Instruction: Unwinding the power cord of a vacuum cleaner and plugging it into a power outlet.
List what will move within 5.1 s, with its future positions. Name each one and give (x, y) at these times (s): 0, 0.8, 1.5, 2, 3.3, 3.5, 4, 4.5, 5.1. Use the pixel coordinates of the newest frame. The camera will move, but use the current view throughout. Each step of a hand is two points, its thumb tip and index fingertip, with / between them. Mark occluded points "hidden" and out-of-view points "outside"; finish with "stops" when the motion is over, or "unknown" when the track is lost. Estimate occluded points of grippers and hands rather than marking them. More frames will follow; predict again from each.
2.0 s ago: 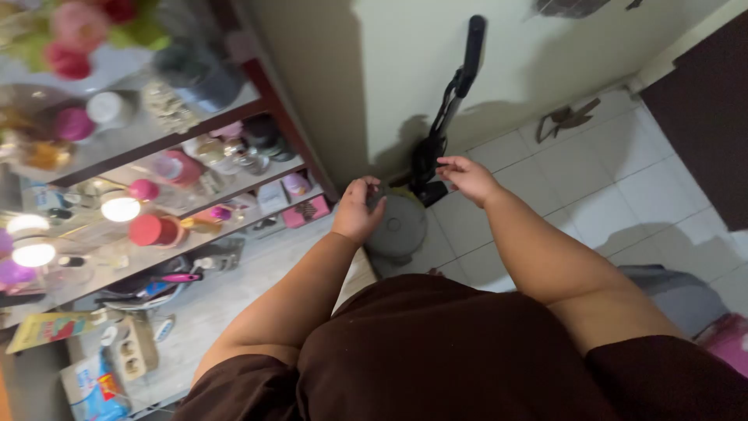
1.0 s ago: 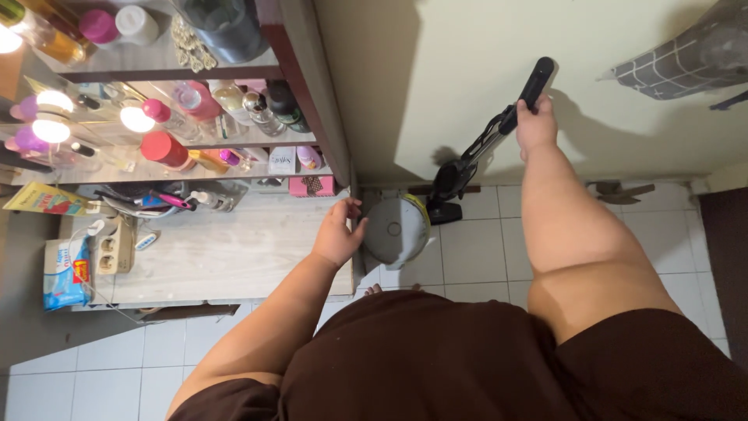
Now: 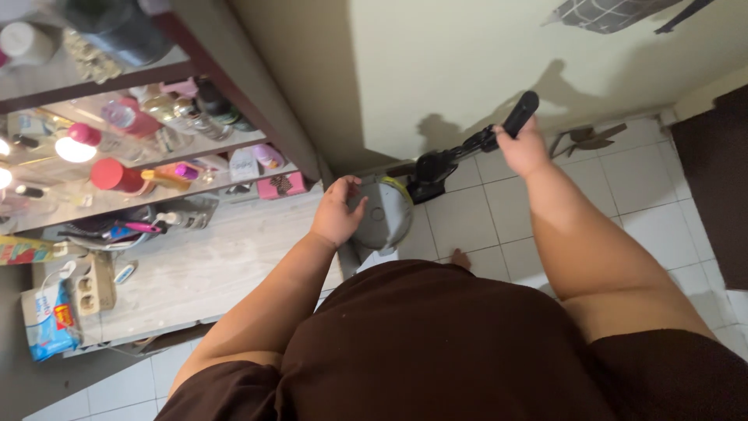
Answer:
black stick vacuum cleaner: (467, 149) (513, 168) (484, 189) (456, 209) (524, 176) (549, 159) (511, 102) (453, 86) (449, 71)
black power cord: (470, 144) hidden hidden hidden (523, 160) (547, 141) (524, 50) (470, 56) (457, 59)
left hand: (365, 200)/(356, 182) (516, 192)/(504, 163) (486, 190)/(478, 177) (466, 216)/(458, 205) (409, 199)/(401, 189) (403, 193)/(395, 183) (383, 195)/(374, 183) (377, 202)/(366, 190) (410, 164)/(392, 149)
right hand: (497, 128)/(513, 112) (503, 180)/(504, 161) (495, 190)/(478, 179) (463, 214)/(455, 197) (533, 180)/(523, 166) (565, 153)/(553, 133) (554, 8)/outside outside (428, 12)/outside

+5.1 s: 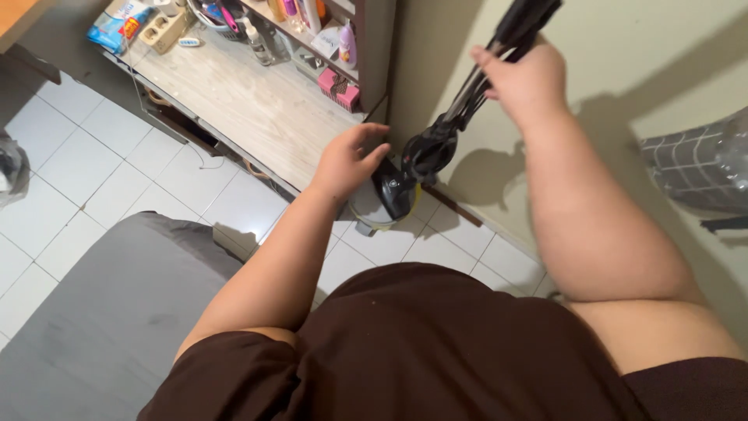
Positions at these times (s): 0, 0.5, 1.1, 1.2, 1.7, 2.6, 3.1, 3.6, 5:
black stick vacuum cleaner: (465, 103) (460, 129) (444, 96) (441, 94) (436, 69) (425, 64) (425, 88) (418, 97) (416, 103)
black power cord: (477, 99) (465, 89) (450, 76) (446, 77) (441, 62) (444, 40) (471, 39) (463, 80) (533, 17)
left hand: (387, 147)/(385, 127) (494, 48)/outside (450, 27)/outside (448, 22)/outside (437, 18)/outside (434, 15)/outside (435, 30)/outside (424, 30)/outside (419, 35)/(390, 2)
right hand: (479, 46)/(500, 41) (454, 72)/(453, 47) (448, 96)/(463, 68) (446, 93)/(458, 77) (443, 62)/(439, 57) (450, 36)/(442, 40) outside (470, 34)/(455, 43) outside

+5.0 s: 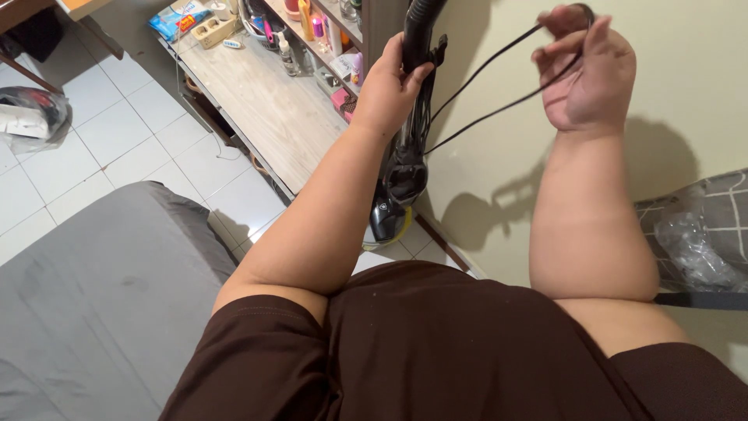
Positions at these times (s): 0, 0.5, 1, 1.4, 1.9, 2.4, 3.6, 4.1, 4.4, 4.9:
black power cord: (520, 70) (547, 62) (570, 91) (536, 108) (491, 126) (494, 147) (462, 183) (428, 165) (429, 154) (442, 152)
left hand: (429, 67)/(412, 34) (431, 67)/(414, 33) (432, 64)/(416, 32) (433, 64)/(416, 30) (430, 66)/(412, 31) (418, 64)/(399, 29) (415, 66)/(393, 31) (415, 72)/(397, 36) stops
right hand: (609, 23)/(566, 51) (535, 60)/(548, 32) (646, 40)/(643, 11) (532, 77)/(552, 50) (497, 118)/(488, 73) (478, 150)/(488, 157) (476, 173)/(467, 149) (415, 171)/(423, 164) (415, 169)/(423, 158) (435, 152)/(440, 156)

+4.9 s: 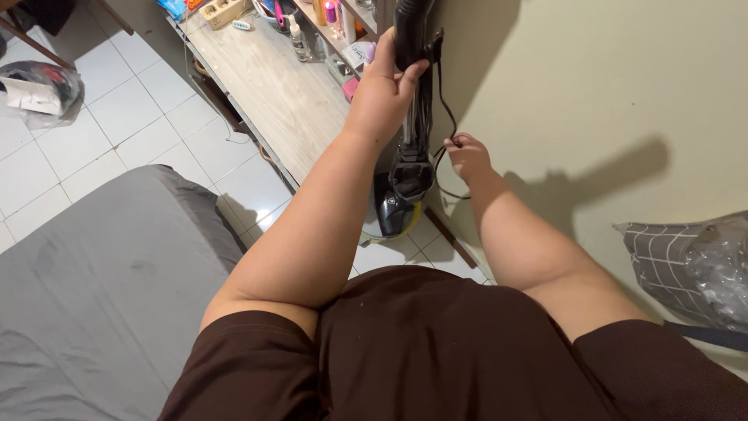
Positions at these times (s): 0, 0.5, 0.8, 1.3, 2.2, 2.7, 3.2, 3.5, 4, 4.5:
black stick vacuum cleaner: (413, 115) (408, 115) (405, 113) (410, 118) (413, 123) (399, 122) (397, 121) (398, 123) stops
black power cord: (451, 140) (486, 109) (516, 84) (499, 100) (472, 122) (449, 192) (439, 200) (434, 202) (426, 183) (442, 142)
left hand: (421, 63)/(404, 24) (411, 61)/(393, 19) (410, 57)/(388, 16) (421, 64)/(402, 25) (428, 70)/(409, 30) (403, 58)/(380, 18) (398, 60)/(375, 22) (400, 67)/(377, 26) (405, 72)/(381, 30) (407, 75)/(384, 35)
right hand: (444, 141)/(449, 144) (482, 118)/(474, 121) (500, 101)/(491, 89) (527, 43)/(504, 28) (479, 55)/(467, 58) (444, 180)/(449, 185) (418, 180)/(423, 185) (410, 178)/(421, 178) (413, 160)/(421, 160) (440, 136)/(436, 134)

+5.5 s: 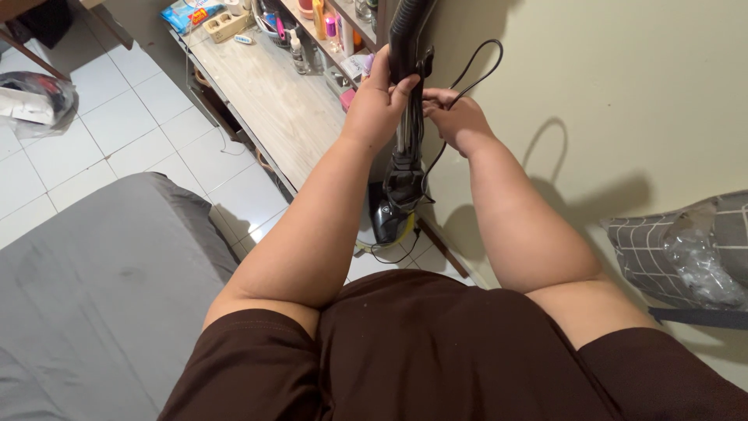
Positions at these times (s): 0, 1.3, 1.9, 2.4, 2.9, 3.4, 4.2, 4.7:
black power cord: (456, 99) (481, 115) (445, 160) (438, 163) (446, 164) (474, 104) (465, 85) (472, 83)
left hand: (413, 79)/(399, 43) (406, 77)/(387, 41) (411, 79)/(392, 43) (407, 79)/(388, 43) (408, 83)/(387, 46) (413, 84)/(395, 47) (423, 86)/(407, 49) (425, 90)/(410, 53)
right hand: (424, 107)/(418, 93) (476, 83)/(470, 81) (425, 166)/(427, 164) (415, 173)/(423, 175) (430, 161)/(434, 164) (465, 96)/(456, 90) (453, 58)/(434, 55) (463, 51)/(461, 41)

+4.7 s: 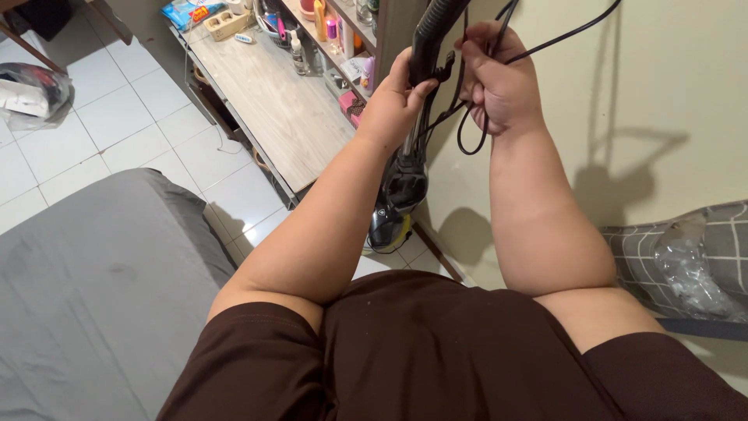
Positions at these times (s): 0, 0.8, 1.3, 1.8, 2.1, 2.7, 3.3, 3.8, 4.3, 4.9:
black power cord: (482, 76) (460, 141) (485, 129) (456, 152) (445, 150) (446, 157) (452, 119) (450, 88) (461, 76) (459, 102)
left hand: (434, 83)/(419, 46) (415, 74)/(396, 39) (414, 75)/(394, 37) (418, 74)/(398, 37) (422, 75)/(404, 36) (413, 80)/(395, 43) (419, 83)/(403, 46) (423, 83)/(406, 44) (423, 85)/(408, 47) (407, 75)/(389, 39)
right hand: (473, 44)/(471, 33) (448, 158)/(440, 150) (470, 148)/(474, 120) (427, 162)/(445, 162) (419, 164)/(436, 161) (433, 165)/(436, 164) (440, 119)/(435, 106) (457, 62)/(437, 73) (449, 49)/(438, 47) (449, 101)/(448, 98)

